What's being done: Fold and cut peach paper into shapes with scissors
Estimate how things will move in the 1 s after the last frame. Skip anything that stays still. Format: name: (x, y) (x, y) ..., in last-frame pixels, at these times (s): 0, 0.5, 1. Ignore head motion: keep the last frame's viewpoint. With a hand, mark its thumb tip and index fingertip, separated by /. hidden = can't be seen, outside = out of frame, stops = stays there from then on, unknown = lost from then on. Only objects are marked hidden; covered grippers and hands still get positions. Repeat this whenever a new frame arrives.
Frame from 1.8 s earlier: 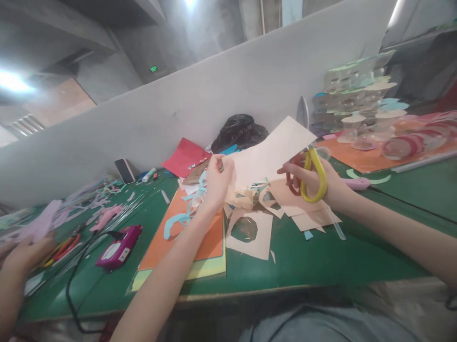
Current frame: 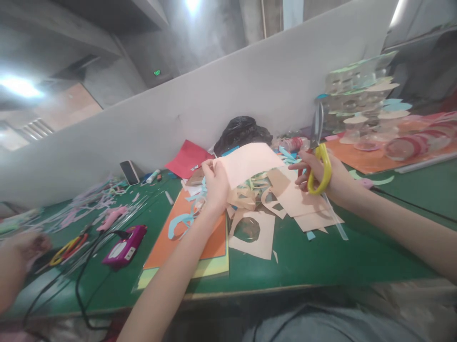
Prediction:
scissors with yellow and red handles: (317, 154) (306, 162) (314, 160)
peach paper piece: (248, 161) (259, 149) (273, 163)
left hand: (219, 163)/(217, 165) (228, 167)/(225, 165) (248, 175)/(247, 166)
right hand: (296, 152)/(305, 161) (289, 157)/(292, 166) (301, 145)/(298, 164)

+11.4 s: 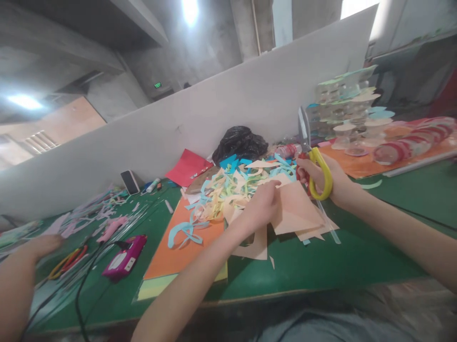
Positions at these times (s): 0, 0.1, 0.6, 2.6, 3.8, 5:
scissors with yellow and red handles: (311, 156) (310, 156) (305, 158) (289, 166) hidden (286, 170)
peach paper piece: (296, 208) (296, 210) (297, 214) (278, 187) stops
left hand: (274, 199)/(282, 187) (279, 202)/(284, 194) (299, 213)/(285, 193) (269, 181)/(265, 175) (266, 184)/(265, 179) (261, 183)/(266, 174)
right hand: (294, 162)/(304, 175) (293, 163)/(302, 177) (290, 168)/(305, 178) (278, 184)/(290, 169) unknown

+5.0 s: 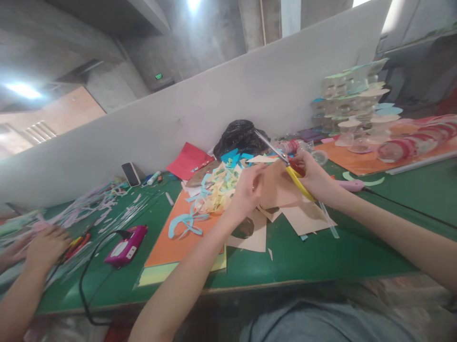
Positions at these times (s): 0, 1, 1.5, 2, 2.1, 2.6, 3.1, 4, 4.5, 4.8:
scissors with yellow and red handles: (287, 164) (290, 164) (306, 148) (310, 145) (310, 145) (307, 146) (311, 143) (315, 140) (317, 138) (320, 138)
peach paper piece: (278, 185) (283, 186) (283, 171) (285, 169) (286, 170) (285, 170) (287, 168) (289, 165) (291, 162) (291, 161)
light blue paper scraps: (185, 224) (185, 224) (193, 218) (193, 203) (193, 203) (173, 203) (192, 195) (178, 165) (229, 145) (237, 144)
left hand: (261, 177)/(267, 168) (272, 182)/(277, 170) (201, 219)/(194, 204) (193, 213)/(198, 212) (191, 213)/(195, 212) (169, 200)/(169, 201) (196, 194)/(197, 191) (170, 169)/(174, 175) (222, 140)/(221, 144) (241, 147)/(237, 146)
right hand: (280, 177)/(291, 165) (280, 177)/(295, 163) (286, 164)/(309, 154) (290, 161)/(314, 152) (289, 161)/(314, 152) (290, 162)/(313, 152) (291, 159)/(315, 150) (294, 155)/(318, 148) (299, 152)/(320, 145) (300, 151)/(322, 144)

